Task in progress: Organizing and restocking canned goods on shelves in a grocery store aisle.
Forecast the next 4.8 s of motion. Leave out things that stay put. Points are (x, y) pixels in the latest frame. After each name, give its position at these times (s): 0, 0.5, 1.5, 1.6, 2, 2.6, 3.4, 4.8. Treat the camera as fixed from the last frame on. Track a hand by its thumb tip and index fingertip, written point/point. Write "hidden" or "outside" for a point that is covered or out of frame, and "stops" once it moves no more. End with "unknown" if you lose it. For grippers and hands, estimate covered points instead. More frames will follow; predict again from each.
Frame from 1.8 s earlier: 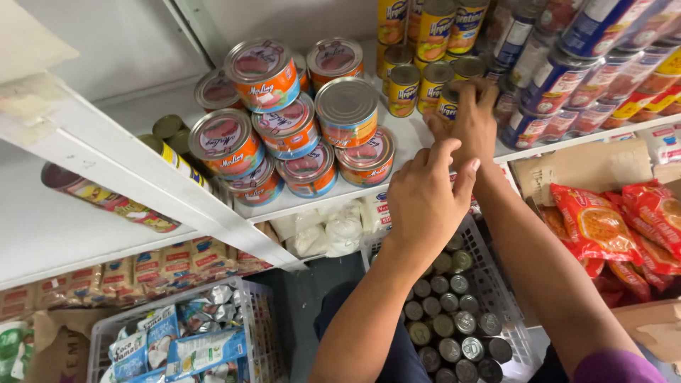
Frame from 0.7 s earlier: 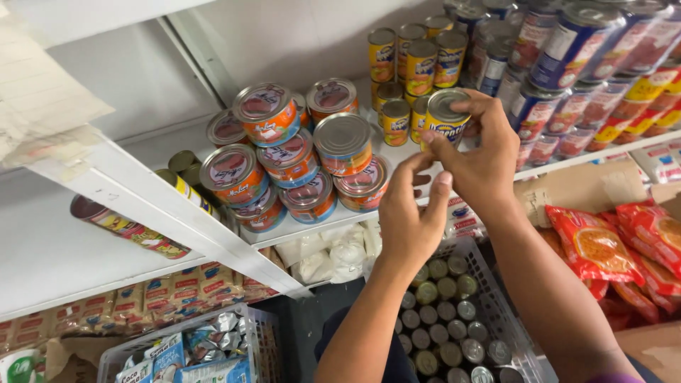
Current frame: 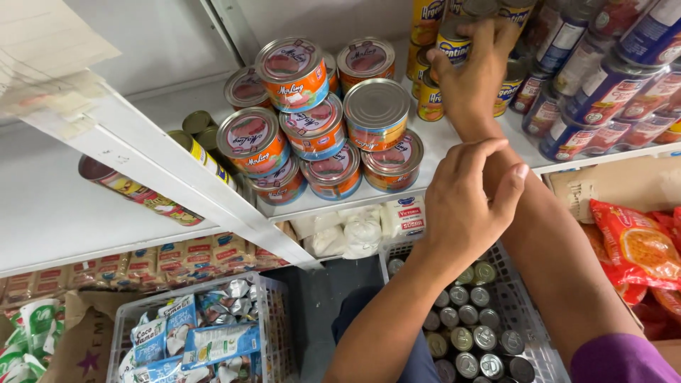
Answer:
yellow Argentina can: (455, 45) (442, 32) (435, 36) stops
yellow Argentina can: (508, 90) (508, 90) (508, 90) (508, 90) (510, 82) (499, 109) (495, 90) hidden
left hand: (522, 167)/(500, 146) (518, 165)/(494, 144) (523, 166)/(501, 142) (523, 169)/(502, 141) (526, 173)/(507, 148) (530, 172)/(512, 143) (530, 168)/(510, 140) (481, 148)/(459, 129)
right hand: (436, 58)/(465, 36) (428, 53)/(447, 23) (512, 95)/(530, 61) (490, 106)/(513, 58) (483, 107)/(500, 75) (474, 121)/(496, 97) (467, 103)/(505, 70) unknown

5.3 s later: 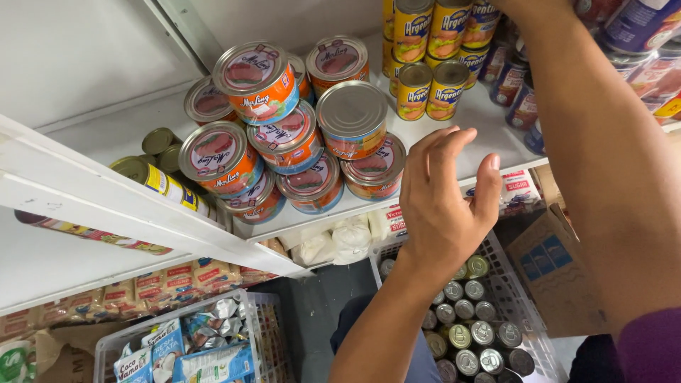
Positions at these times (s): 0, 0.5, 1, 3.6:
left hand: (494, 157)/(465, 135) (488, 150)/(461, 130) (487, 154)/(481, 140) (498, 163)/(495, 154)

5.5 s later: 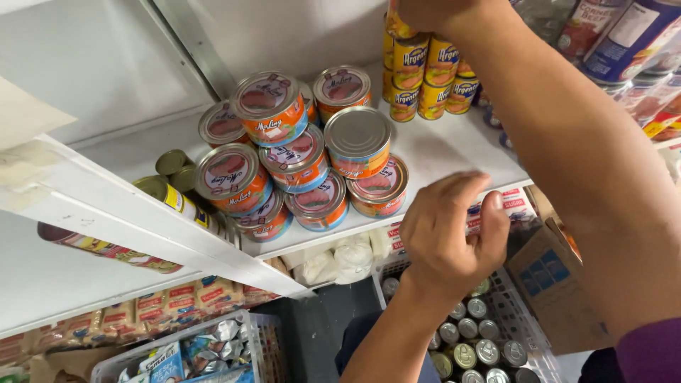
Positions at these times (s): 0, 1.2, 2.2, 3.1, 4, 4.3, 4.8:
yellow Argentina can: (402, 19) outside outside hidden hidden hidden hidden
left hand: (495, 194)/(485, 178) (518, 177)/(474, 124) (529, 184)/(491, 133) (464, 234)/(465, 192) (432, 299)/(418, 274) (416, 328)/(412, 293) (425, 314)/(420, 278)
right hand: (402, 4)/(403, 3) outside outside (502, 345)/(503, 335) (470, 344)/(477, 324) (480, 343)/(484, 319) (492, 328)/(486, 299)

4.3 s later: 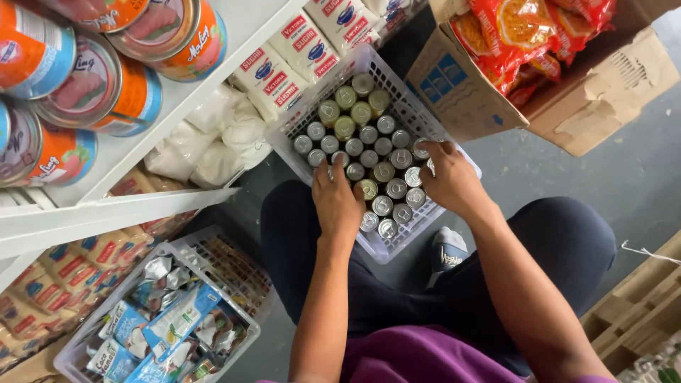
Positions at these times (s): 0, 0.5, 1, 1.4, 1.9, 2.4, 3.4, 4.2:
left hand: (360, 186)/(340, 156) (362, 171)/(339, 137) (372, 168)/(352, 134) (374, 183)/(355, 148) (376, 182)/(371, 154) (393, 188)/(385, 168) (395, 191)/(387, 169) (370, 153)/(358, 115)
right hand: (423, 171)/(422, 145) (428, 153)/(416, 124) (394, 162)/(398, 140) (390, 179)/(388, 156) (408, 180)/(405, 153) (413, 168)/(419, 138) (412, 181)/(404, 160) (411, 164)/(412, 149)

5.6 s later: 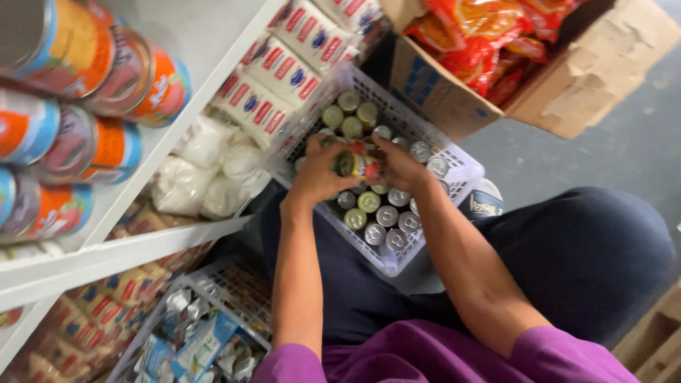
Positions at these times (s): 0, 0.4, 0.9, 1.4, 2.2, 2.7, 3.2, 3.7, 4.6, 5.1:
yellow and red pull-tab can: (358, 165) (350, 162) (321, 154) (276, 178) (245, 175) (218, 154) (180, 191) (192, 207) (199, 202) (206, 202)
yellow and red pull-tab can: (346, 145) (344, 135) (330, 121) (301, 164) (255, 116) (271, 59) (214, 29) outside outside outside
left hand: (356, 180)/(346, 148) (354, 173)/(341, 142) (318, 150)/(301, 125) (286, 163)/(272, 150) (272, 161)/(234, 144) (248, 134)/(196, 111) (214, 168)/(157, 146) (226, 182)/(163, 167) (228, 178)/(175, 167) (235, 177)/(179, 166)
right hand: (374, 139)/(364, 143) (356, 130)/(347, 132) (347, 124)/(339, 118) (322, 152)/(303, 144) (269, 150)/(248, 71) (263, 100)/(260, 5) (214, 73)/outside outside outside outside

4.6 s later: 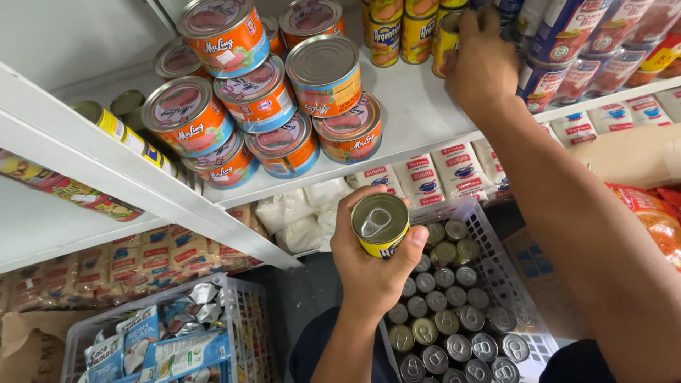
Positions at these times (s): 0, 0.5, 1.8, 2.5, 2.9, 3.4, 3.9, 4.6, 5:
yellow and red pull-tab can: (381, 227) (381, 229) (342, 222) (422, 100) (420, 78) (405, 65) (422, 79) (422, 79) hidden
left hand: (421, 229)/(383, 191) (420, 230)/(382, 192) (327, 255)/(321, 185) (382, 228)/(383, 197) (427, 233)/(417, 213) (426, 229)/(413, 212) (422, 224)/(410, 209) (419, 232)/(410, 218) (438, 242)/(428, 225)
right hand: (449, 56)/(464, 15) (446, 46)/(454, 29) (366, 266)/(340, 197) (401, 121)/(438, 70) (410, 87)/(432, 56) (406, 72)/(417, 48) (415, 103)/(428, 79) (469, 189)/(477, 183) (486, 229)/(494, 224)

